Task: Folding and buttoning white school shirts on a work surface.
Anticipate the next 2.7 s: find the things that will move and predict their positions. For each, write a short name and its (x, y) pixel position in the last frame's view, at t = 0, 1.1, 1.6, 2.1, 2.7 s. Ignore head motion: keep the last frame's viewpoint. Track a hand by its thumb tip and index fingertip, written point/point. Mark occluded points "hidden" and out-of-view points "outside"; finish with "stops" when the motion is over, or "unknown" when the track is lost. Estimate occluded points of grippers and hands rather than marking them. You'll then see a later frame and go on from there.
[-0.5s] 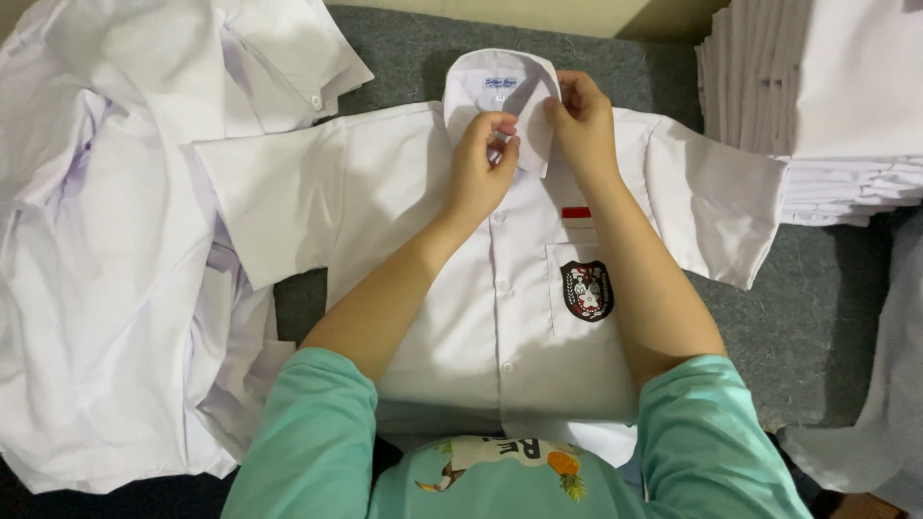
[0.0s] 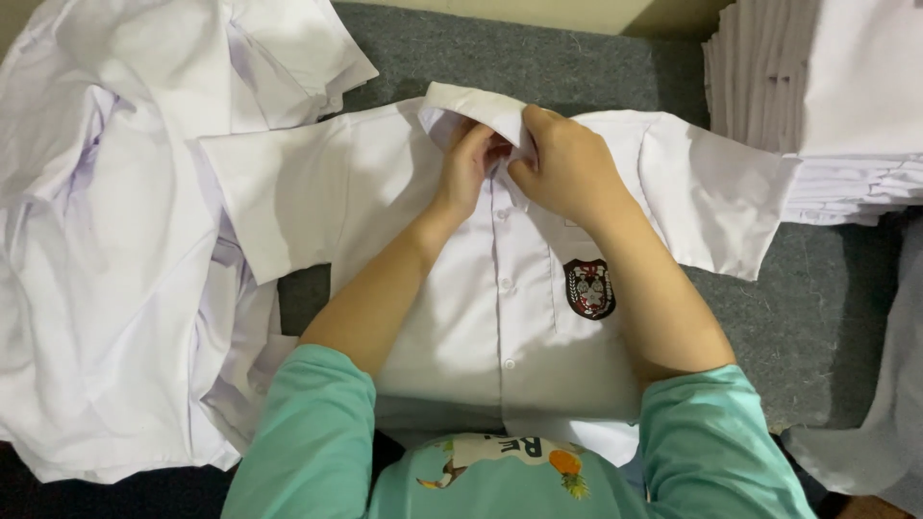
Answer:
left hand: (497, 119)/(506, 109) (536, 138)/(508, 85) (534, 167)/(526, 113) (532, 163)/(514, 159) (509, 119)/(511, 106)
right hand: (522, 163)/(534, 150) (537, 92)/(540, 91) (554, 80)/(558, 87) (555, 80)/(557, 84) (548, 79)/(552, 79)

